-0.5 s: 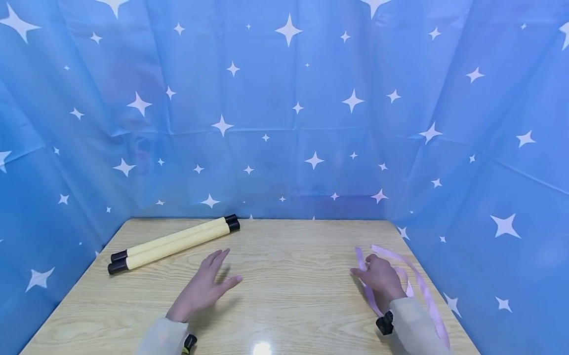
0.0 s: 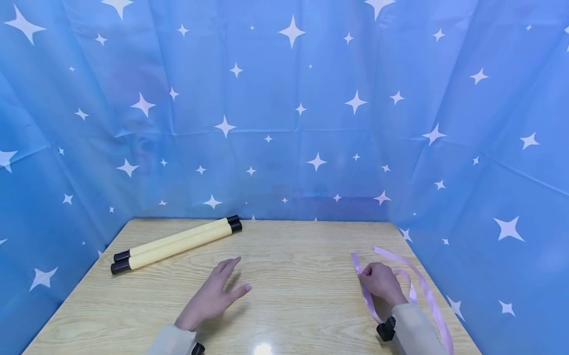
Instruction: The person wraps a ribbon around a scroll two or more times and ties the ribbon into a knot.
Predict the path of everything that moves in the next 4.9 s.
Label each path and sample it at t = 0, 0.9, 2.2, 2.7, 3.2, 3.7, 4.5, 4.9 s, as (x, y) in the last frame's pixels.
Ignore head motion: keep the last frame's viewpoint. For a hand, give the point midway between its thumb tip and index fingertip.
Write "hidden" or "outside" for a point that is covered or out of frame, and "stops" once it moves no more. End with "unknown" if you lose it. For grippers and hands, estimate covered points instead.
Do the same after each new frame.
pink satin ribbon: (413, 294) (422, 297) (430, 308) (422, 311) (411, 299) (353, 289) (364, 283) (367, 286)
left hand: (252, 271) (272, 273) (303, 309) (284, 299) (268, 289) (249, 281) (215, 276) (201, 276)
right hand: (369, 279) (338, 281) (305, 307) (321, 302) (337, 297) (355, 293) (375, 286) (381, 285)

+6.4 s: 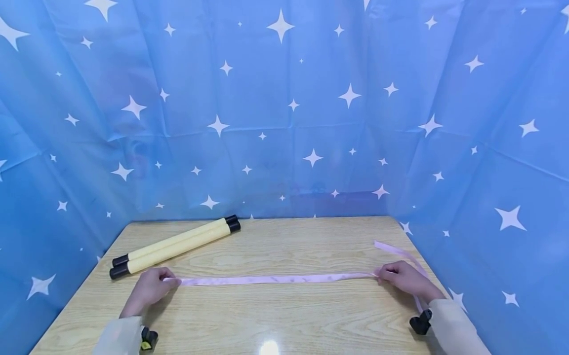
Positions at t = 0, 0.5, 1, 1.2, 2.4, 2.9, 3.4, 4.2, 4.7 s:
cream scroll with black end caps: (176, 246) (176, 246) (176, 246) (176, 246) (179, 246) (178, 251) (200, 256) (239, 264) (269, 269)
left hand: (183, 282) (184, 280) (189, 254) (192, 247) (200, 241) (198, 247) (214, 248) (251, 253) (279, 257)

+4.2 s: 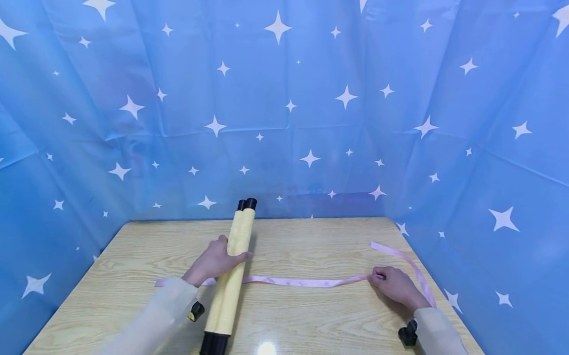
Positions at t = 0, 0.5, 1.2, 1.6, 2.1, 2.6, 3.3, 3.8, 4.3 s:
cream scroll with black end caps: (235, 264) (265, 269) (284, 277) stops
left hand: (247, 253) (275, 257) (294, 266) (294, 268) (295, 271) (275, 259) (228, 270) (217, 283) (212, 277)

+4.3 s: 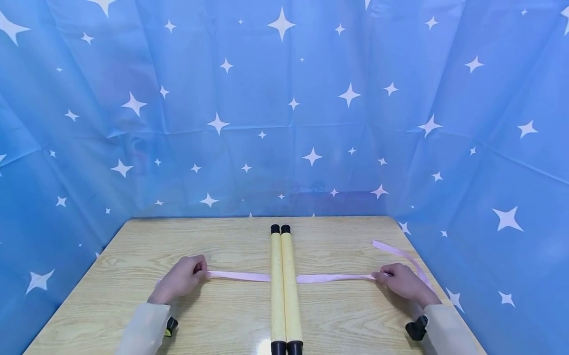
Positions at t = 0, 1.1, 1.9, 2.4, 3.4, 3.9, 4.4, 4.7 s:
pink satin ribbon: (331, 277) (302, 278) stops
left hand: (214, 275) (163, 274) (186, 271) (219, 279) (221, 274) (231, 262) (248, 248) (256, 245)
right hand: (385, 280) (431, 256) (401, 264) (388, 273) (386, 274) (374, 257) (359, 244) (346, 240)

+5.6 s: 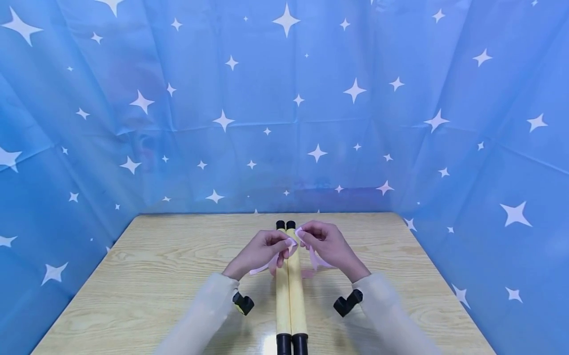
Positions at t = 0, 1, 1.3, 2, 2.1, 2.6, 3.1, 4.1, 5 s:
pink satin ribbon: (313, 261) (296, 258) (294, 256) (295, 257) (294, 261) (292, 264) (293, 262) (297, 256) (296, 247)
left hand: (300, 245) (301, 246) (296, 245) (293, 241) (295, 242) (295, 243) (296, 242) (290, 245) (281, 235)
right hand: (305, 235) (298, 249) (306, 257) (321, 261) (314, 277) (303, 273) (297, 277) (317, 254) (339, 240)

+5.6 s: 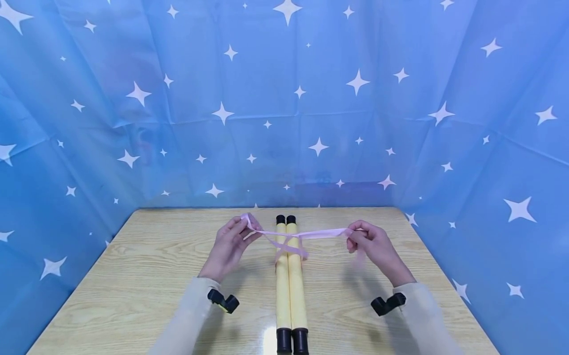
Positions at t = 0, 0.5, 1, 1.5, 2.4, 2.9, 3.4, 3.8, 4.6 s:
pink satin ribbon: (294, 245) (288, 245) (289, 258) stops
left hand: (256, 221) (227, 225) (194, 234) (182, 243) (180, 267) (165, 252) (132, 254) (200, 249) (260, 267)
right hand: (354, 232) (366, 240) (377, 246) (387, 250) (387, 263) (395, 260) (419, 255) (402, 250) (383, 262)

